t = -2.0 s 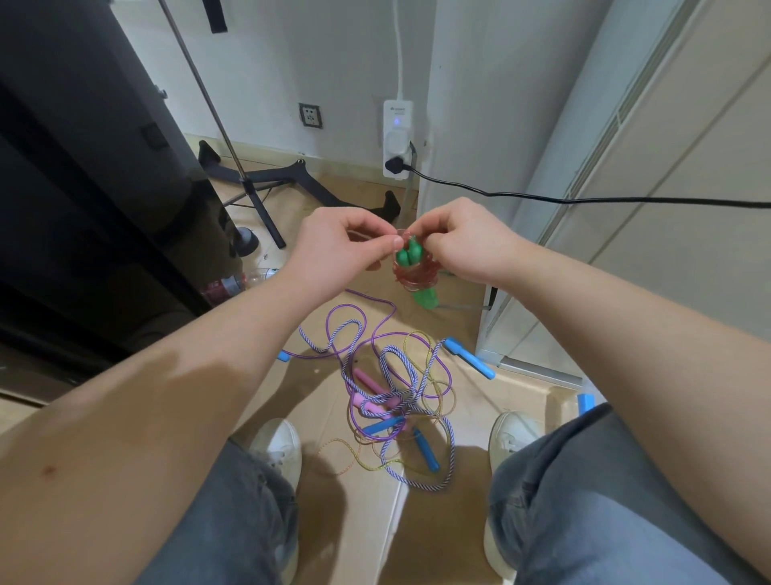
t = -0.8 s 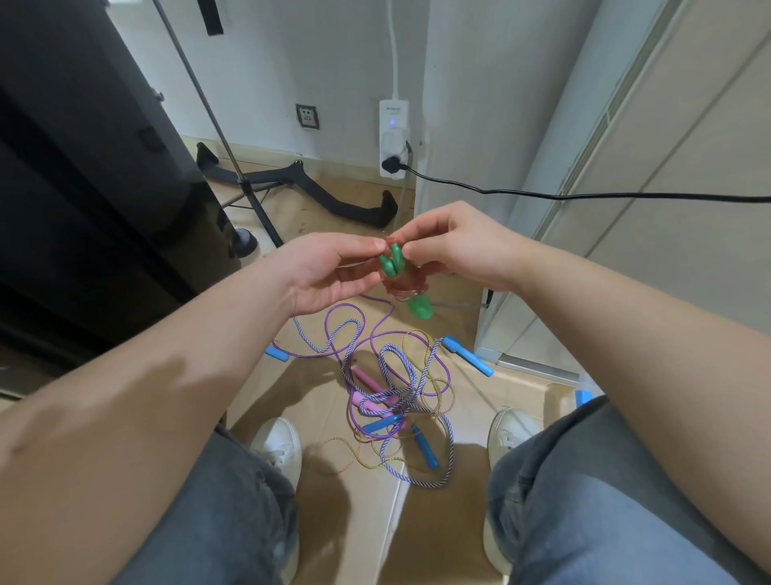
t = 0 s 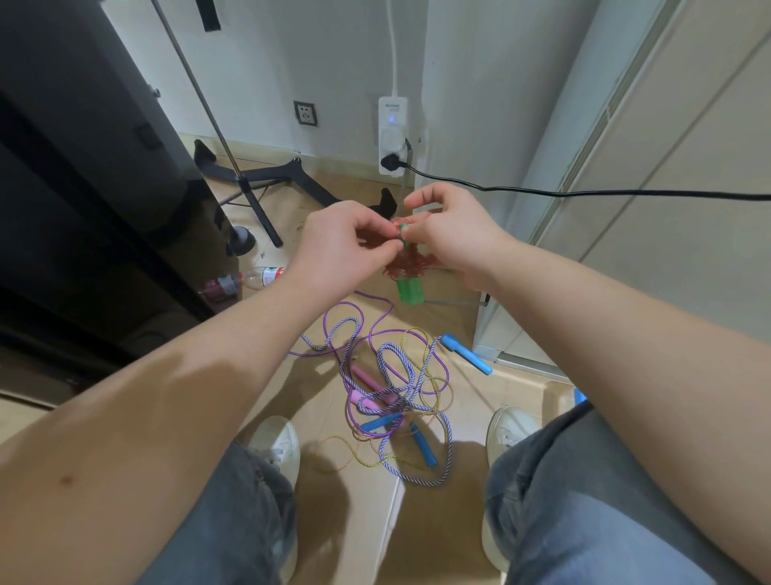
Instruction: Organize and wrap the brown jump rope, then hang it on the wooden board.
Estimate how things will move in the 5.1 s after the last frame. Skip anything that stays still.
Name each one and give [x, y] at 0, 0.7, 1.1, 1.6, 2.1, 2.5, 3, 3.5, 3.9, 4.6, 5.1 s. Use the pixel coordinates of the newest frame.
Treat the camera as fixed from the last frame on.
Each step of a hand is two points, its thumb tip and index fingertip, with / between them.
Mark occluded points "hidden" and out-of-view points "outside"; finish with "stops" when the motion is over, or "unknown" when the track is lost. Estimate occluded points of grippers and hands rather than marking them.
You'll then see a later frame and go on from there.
brown jump rope with green handles: [408, 263] [413, 261] [422, 294] [410, 284] [387, 302] [391, 245] [389, 246] [397, 295] [415, 302] [370, 288] [351, 251]
left hand: [397, 241]/[398, 233] [374, 243]/[397, 259] [383, 237]/[391, 249] [357, 221]/[362, 242] [388, 228]/[392, 226] [403, 247]/[413, 220] [403, 235]/[401, 257] [410, 241]/[423, 253] [423, 268]/[427, 262] [378, 234]/[374, 243] [351, 231]/[344, 240]
right hand: [409, 233]/[406, 209] [407, 270]/[388, 243] [388, 260]/[391, 254] [376, 254]/[392, 244] [383, 254]/[393, 264] [410, 222]/[409, 236] [437, 218]/[436, 229] [429, 196]/[436, 206] [433, 229]/[458, 209] [385, 223]/[388, 227] [359, 228]/[359, 229]

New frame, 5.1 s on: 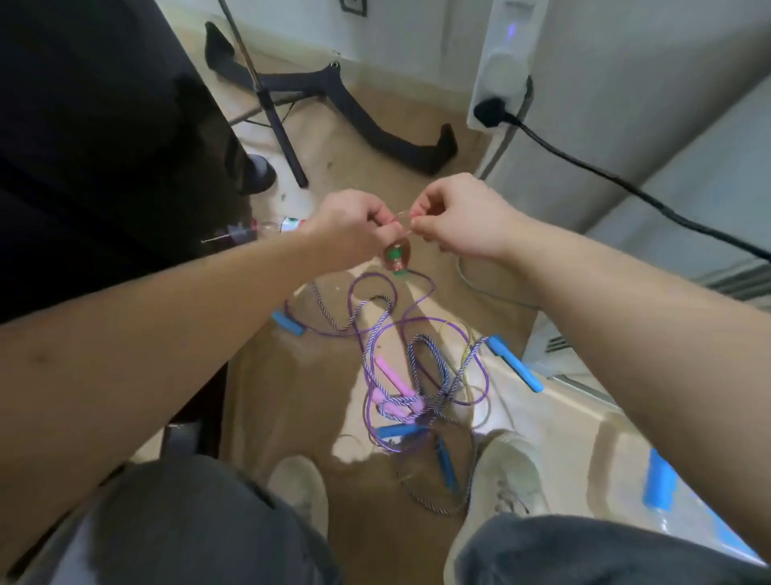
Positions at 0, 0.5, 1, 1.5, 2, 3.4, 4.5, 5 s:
brown jump rope with green handles: [396, 256] [413, 125] hidden hidden hidden hidden hidden hidden
left hand: [401, 226]/[388, 239] [412, 25]/[403, 41] unknown
right hand: [413, 222]/[413, 225] [415, 14]/outside unknown

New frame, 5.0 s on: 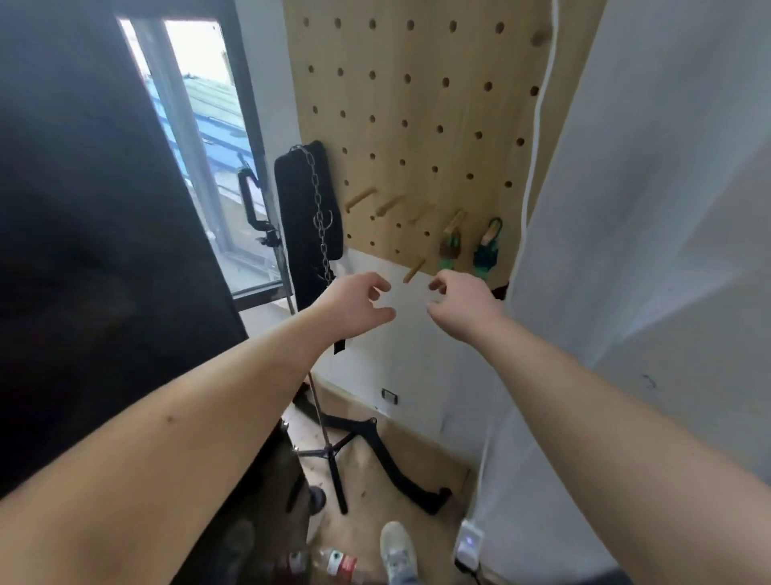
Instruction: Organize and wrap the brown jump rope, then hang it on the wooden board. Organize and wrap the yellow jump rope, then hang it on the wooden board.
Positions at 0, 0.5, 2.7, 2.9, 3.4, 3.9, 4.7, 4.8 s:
left hand: [396, 309]/[388, 284] [442, 448]/[437, 405] outside outside outside outside outside outside
right hand: [433, 300]/[430, 283] [490, 435]/[490, 402] outside outside outside outside outside outside

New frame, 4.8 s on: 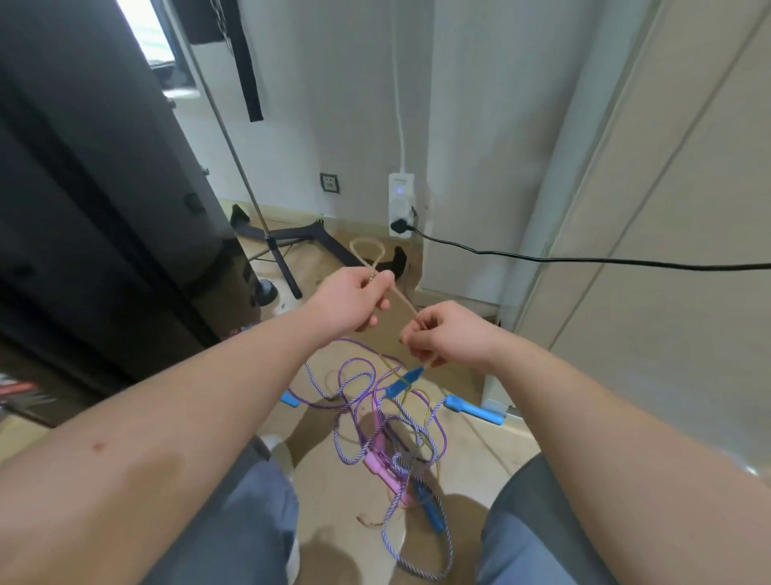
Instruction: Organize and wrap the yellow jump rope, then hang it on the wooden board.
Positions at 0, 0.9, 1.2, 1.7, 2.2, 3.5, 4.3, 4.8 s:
yellow jump rope with blue handles: [412, 326] [386, 347] [399, 319] [394, 325] [401, 340] [411, 345] [418, 364] [403, 338]
left hand: [387, 270]/[389, 292] [367, 268]/[381, 283] [405, 337]/[412, 351] [387, 262]/[391, 272] [407, 298]/[415, 299] [405, 290]/[406, 304] [405, 303]/[405, 326] [353, 253]/[364, 258]
right hand: [403, 339]/[405, 345] [371, 340]/[377, 343] [415, 274]/[419, 279] [394, 346]/[390, 353] [402, 324]/[399, 323] [406, 298]/[401, 314] [403, 315]/[402, 336] [409, 355]/[412, 372]

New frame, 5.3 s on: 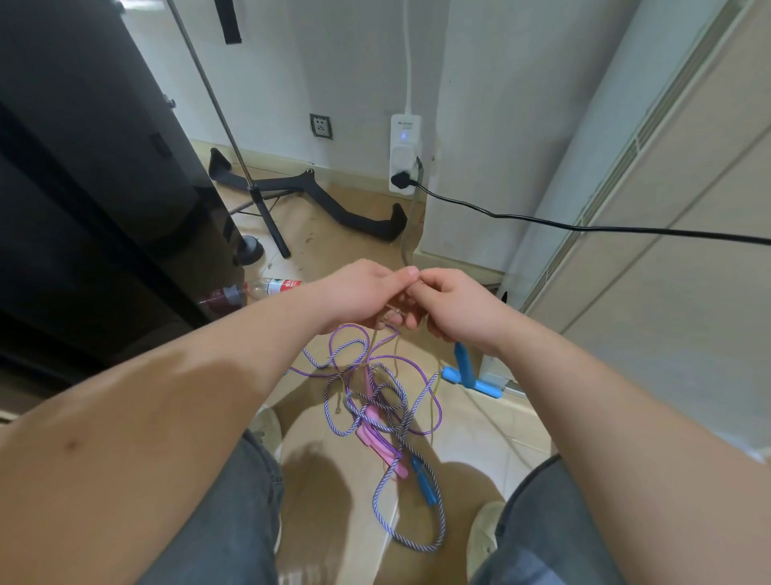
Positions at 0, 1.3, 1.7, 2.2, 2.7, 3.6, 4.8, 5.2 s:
yellow jump rope with blue handles: [392, 328] [411, 321] [431, 286] [423, 310] [414, 297] [422, 357] [414, 303] [424, 313]
left hand: [417, 267]/[414, 308] [379, 226]/[370, 252] [412, 263]/[388, 297] [375, 263]/[343, 289] [411, 284]/[418, 281] [421, 311]/[438, 306] [341, 245]/[352, 258] [404, 310]/[424, 290]
right hand: [409, 280]/[404, 305] [417, 339]/[423, 351] [420, 291]/[422, 311] [427, 320]/[434, 339] [414, 296]/[419, 314] [413, 313]/[422, 337] [430, 327]/[441, 335] [411, 325]/[416, 334]

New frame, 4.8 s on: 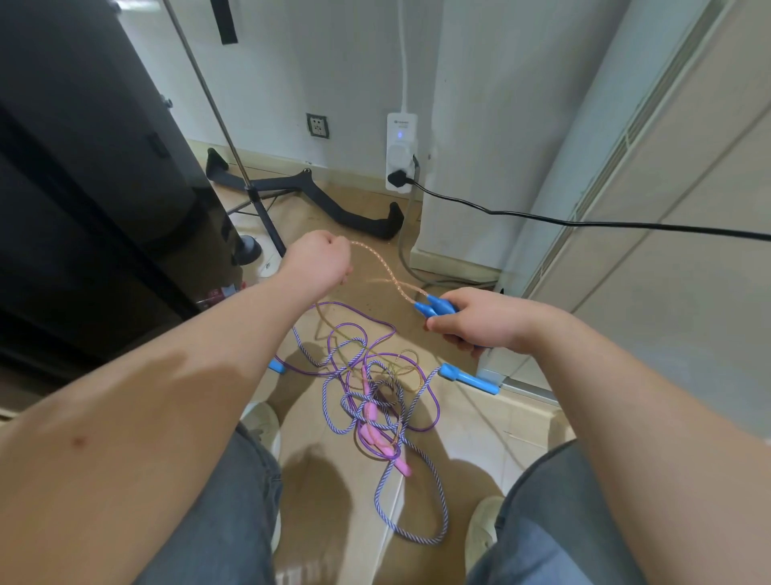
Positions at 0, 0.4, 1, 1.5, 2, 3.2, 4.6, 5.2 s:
yellow jump rope with blue handles: [410, 299] [419, 308] [424, 303] [420, 295] [419, 288] [390, 279] [481, 252] [396, 311]
left hand: [337, 242]/[349, 255] [400, 306]/[419, 286] [394, 283]/[400, 294] [387, 273]/[410, 275] [384, 265]/[394, 272] [386, 257]/[373, 293] [424, 300]/[420, 329] [392, 285]/[360, 313]
right hand: [426, 322]/[437, 330] [407, 320]/[412, 329] [405, 321]/[412, 325] [411, 312]/[416, 325] [407, 305]/[409, 319] [396, 294]/[400, 301] [493, 272]/[496, 276] [409, 328]/[417, 333]

